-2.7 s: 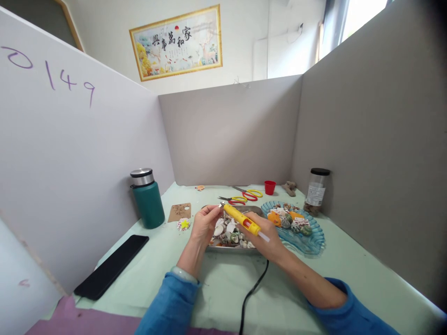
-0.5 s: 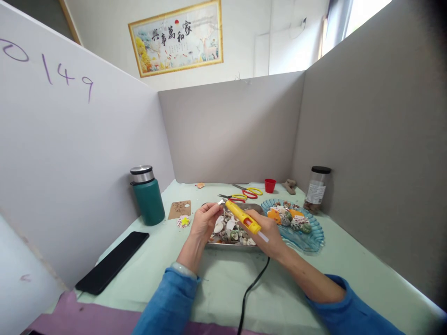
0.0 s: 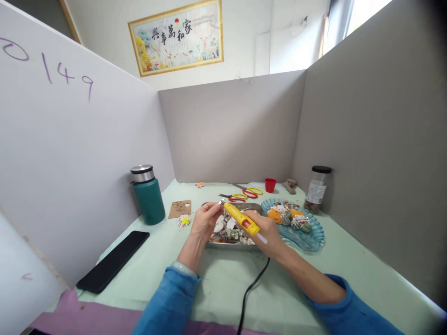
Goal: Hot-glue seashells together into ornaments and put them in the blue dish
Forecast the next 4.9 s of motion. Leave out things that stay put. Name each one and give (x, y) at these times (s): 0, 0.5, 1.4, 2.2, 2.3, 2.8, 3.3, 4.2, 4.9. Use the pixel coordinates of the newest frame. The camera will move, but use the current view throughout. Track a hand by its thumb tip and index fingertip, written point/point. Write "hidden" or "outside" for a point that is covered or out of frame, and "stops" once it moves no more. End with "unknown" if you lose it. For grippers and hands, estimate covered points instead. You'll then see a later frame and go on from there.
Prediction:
yellow hot glue gun: (242, 219) (242, 219) (215, 234) (225, 235) stops
small white shell piece: (221, 202) (221, 202) (212, 196) (220, 204) (222, 205) (222, 203) hidden hidden hidden
green spiral seashell: hidden hidden (255, 216) (240, 206) (238, 205) (234, 203) (232, 206) stops
left hand: (220, 206)/(218, 206) (220, 206)/(218, 206) (210, 200)/(207, 201) (221, 205)/(218, 206) (224, 207)/(221, 208) (223, 206)/(220, 206) (230, 213)/(227, 211) stops
right hand: (244, 225)/(239, 219) (244, 223)/(239, 219) (221, 229)/(221, 230) (238, 208)/(238, 208) (239, 204)/(238, 205) (239, 203)/(236, 200) (235, 204)/(231, 202) (231, 211)/(230, 202) (232, 211)/(230, 204)

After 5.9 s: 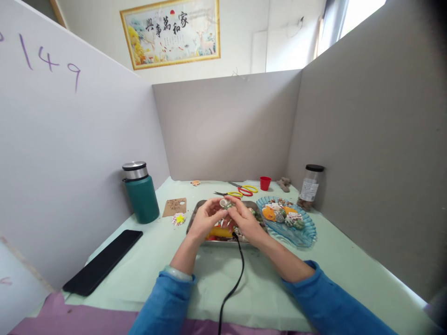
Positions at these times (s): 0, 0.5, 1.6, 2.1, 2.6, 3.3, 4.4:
right hand: (228, 207)/(224, 199) (231, 205)/(230, 202) (230, 208)/(230, 210) (229, 206)/(228, 209) (235, 203)/(234, 215) (229, 209)/(229, 202) (228, 212)/(226, 206)

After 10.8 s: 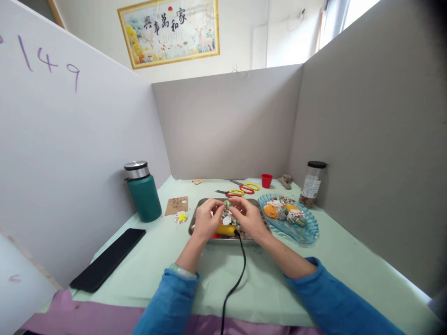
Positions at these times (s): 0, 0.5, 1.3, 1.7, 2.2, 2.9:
green spiral seashell: (228, 204) (228, 203) (227, 204) (226, 203) (227, 203) (241, 214)
right hand: (231, 207)/(229, 201) (233, 205)/(231, 200) (229, 209)/(228, 202) (230, 208)/(229, 202) (230, 209)/(226, 201) (241, 217)/(242, 215)

